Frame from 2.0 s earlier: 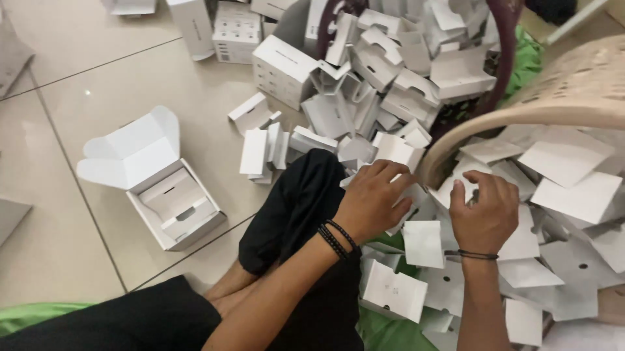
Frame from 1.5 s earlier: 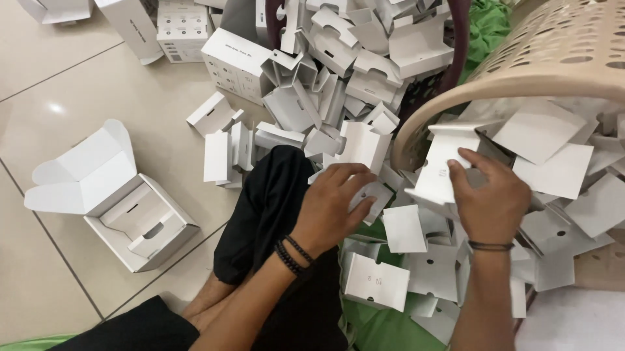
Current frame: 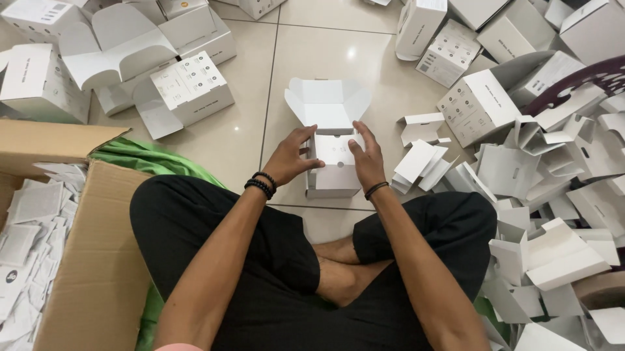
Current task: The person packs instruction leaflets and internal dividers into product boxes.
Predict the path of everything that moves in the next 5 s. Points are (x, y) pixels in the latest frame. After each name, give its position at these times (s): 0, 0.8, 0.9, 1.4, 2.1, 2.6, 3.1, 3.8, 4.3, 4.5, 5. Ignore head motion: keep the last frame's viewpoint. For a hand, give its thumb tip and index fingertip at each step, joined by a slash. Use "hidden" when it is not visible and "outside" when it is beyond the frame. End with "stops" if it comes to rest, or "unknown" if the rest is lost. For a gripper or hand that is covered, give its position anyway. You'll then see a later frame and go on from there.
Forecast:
white product box with hinged lid: (333, 174) (321, 171) (323, 169) (324, 160) (323, 161) (327, 142) (332, 133) (330, 139) (329, 146) (325, 129) outside
white divider with round hole: (336, 156) (323, 157) (322, 156) (320, 164) (320, 164) hidden hidden hidden hidden hidden hidden
left hand: (324, 166)/(315, 126) (306, 169)/(309, 125) (313, 166)/(297, 112) (278, 85)/(297, 95) (270, 107)/(295, 125) (299, 163)/(303, 137) (302, 123)/(301, 113) (308, 123)/(301, 117) (310, 142)/(298, 128) (302, 144)/(296, 116) (270, 158)/(259, 120)
right hand: (349, 141)/(352, 123) (342, 185)/(341, 140) (341, 177)/(351, 133) (377, 91)/(356, 98) (390, 123)/(354, 124) (335, 167)/(335, 145) (379, 130)/(367, 113) (370, 136)/(365, 115) (353, 143)/(359, 138) (342, 147)/(357, 119) (314, 155)/(296, 149)

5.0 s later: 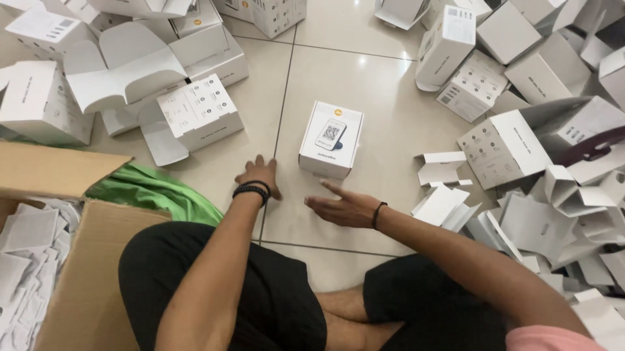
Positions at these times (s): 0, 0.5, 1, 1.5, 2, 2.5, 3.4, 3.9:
white product box with hinged lid: (402, 10) (402, 10) (402, 10) (402, 10) (402, 10) (402, 10) outside outside
left hand: (281, 201)/(272, 157) (275, 190)/(271, 162) (279, 191)/(283, 167) (321, 191)/(315, 170) (346, 129)/(338, 107) (341, 133)/(331, 114) (338, 135)/(328, 118) (338, 138)/(329, 122)
right hand: (328, 203)/(310, 195) (320, 144)/(315, 124) (344, 174)/(334, 153) (393, 190)/(391, 169) (395, 109)/(400, 96) (363, 26)/(367, 13) (379, 10)/outside (374, 26)/outside

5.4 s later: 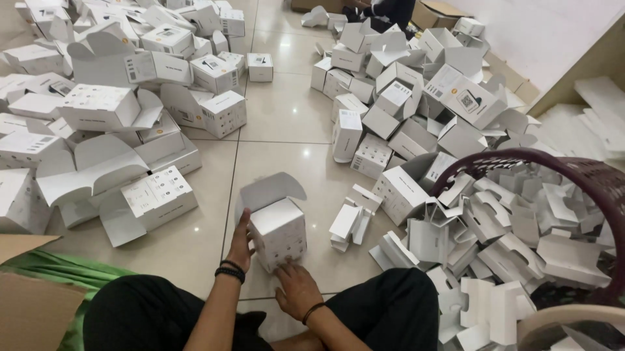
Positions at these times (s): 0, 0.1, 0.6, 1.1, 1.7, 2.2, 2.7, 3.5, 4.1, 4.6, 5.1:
white product box with hinged lid: (276, 232) (287, 231) (290, 248) (292, 258) (291, 254) (295, 260) (302, 252) stops
left hand: (246, 215)/(246, 219) (263, 215)/(256, 214) (259, 211)/(264, 226) (265, 212)/(270, 214) (255, 186)/(265, 193) (277, 231)/(271, 225) (244, 212)/(230, 204) outside outside outside outside
right hand: (278, 291)/(277, 271) (277, 306)/(273, 288) (284, 267)/(285, 246) (290, 300)/(280, 290) (291, 294)/(277, 288) (296, 298)/(283, 294) (283, 285)/(281, 265) outside outside outside/(15, 309) (27, 330)/(35, 327)

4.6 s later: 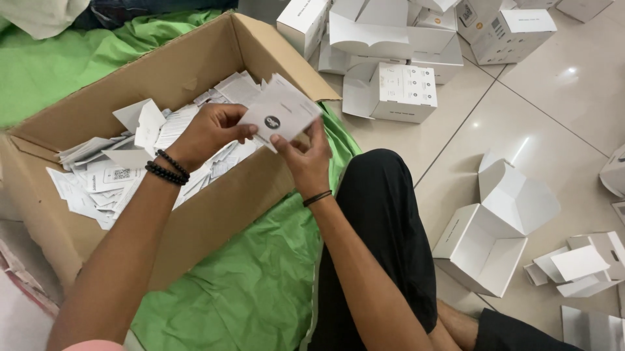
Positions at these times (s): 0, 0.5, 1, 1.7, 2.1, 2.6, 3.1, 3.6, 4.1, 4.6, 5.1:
white leaflets with round Jio logo: (280, 114) (288, 124) (269, 137) (279, 137) (278, 138) (277, 133) (301, 116) (313, 120) (487, 144) (506, 243) (473, 268)
white leaflet with QR code picture: hidden (197, 121) (221, 121) hidden hidden hidden hidden hidden hidden hidden hidden
left hand: (255, 130)/(259, 128) (197, 127)/(194, 124) (207, 93)/(214, 92) (214, 162)/(232, 142) (225, 169)/(238, 171) (246, 124)/(250, 141) (207, 112)/(211, 101) (221, 89)/(223, 83) (447, 150)/(449, 111) (504, 233)/(502, 225) (568, 296)/(578, 284)
right hand: (275, 133)/(295, 115) (286, 134)/(288, 135) (269, 146)/(274, 133) (279, 145)/(282, 132) (279, 144)/(281, 132) (276, 140)/(284, 119) (302, 128)/(307, 116) (315, 126)/(318, 114) (481, 148)/(494, 132) (505, 243)/(524, 239) (605, 294)/(609, 290)

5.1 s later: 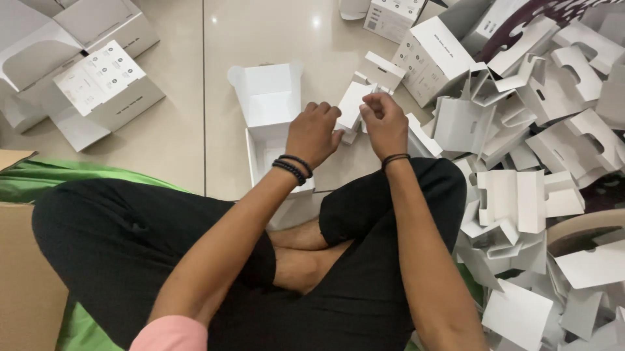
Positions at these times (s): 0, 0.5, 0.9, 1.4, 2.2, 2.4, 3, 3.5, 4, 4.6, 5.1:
folded white cardboard insert: (363, 115) (330, 81) (271, 115) (277, 129) (282, 149) (281, 145) (286, 151) (286, 151) (286, 151) (286, 151) hidden
folded white cardboard insert: (352, 106) (355, 107) (300, 104) (359, 100) (361, 111) stops
white divider with round hole: hidden hidden hidden hidden hidden hidden hidden (619, 290) outside (315, 125) (290, 133)
left hand: (341, 133)/(338, 118) (327, 81)/(321, 61) (256, 111)/(245, 97) (255, 128)/(246, 113) (255, 139)/(259, 127) (255, 133)/(255, 127) (424, 197)/(429, 179) (577, 336)/(587, 317) (582, 314)/(566, 220) (288, 151)/(269, 100) (267, 161)/(251, 109)
right hand: (361, 107)/(364, 100) (380, 111)/(384, 104) (339, 112)/(343, 97) (373, 114)/(368, 109) (304, 160)/(302, 151) (290, 196)/(286, 190) (432, 217)/(439, 202) (594, 294)/(598, 282) outside (336, 135)/(342, 111) (309, 152)/(321, 138)

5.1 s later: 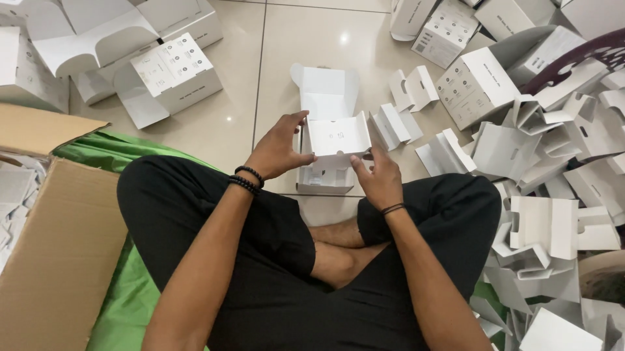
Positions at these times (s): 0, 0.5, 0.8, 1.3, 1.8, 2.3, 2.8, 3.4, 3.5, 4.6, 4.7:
white product box with hinged lid: (325, 168) (325, 168) (324, 167) (325, 171) (323, 177) (320, 183) (320, 188) (314, 173) (314, 171) (317, 148) (317, 149)
white divider with round hole: (337, 138) (329, 151) (326, 150) (335, 154) (333, 160) (328, 163) (330, 172) (317, 161) (317, 160) (316, 145) (316, 145)
left hand: (314, 161)/(304, 112) (303, 165)/(300, 120) (300, 165)/(296, 121) (331, 176)/(337, 141) (335, 177)/(332, 135) (331, 161)/(331, 130) (343, 174)/(334, 150) (319, 167)/(329, 151) (317, 169)/(331, 150) (251, 85)/(285, 94) (257, 92)/(289, 101)
right hand: (352, 157)/(363, 146) (343, 171)/(356, 148) (340, 180)/(358, 144) (346, 190)/(360, 142) (351, 190)/(355, 146) (349, 191)/(347, 151) (350, 189)/(347, 157) (345, 189)/(346, 169) (345, 189)/(347, 171) (397, 94)/(352, 93) (395, 100)/(351, 98)

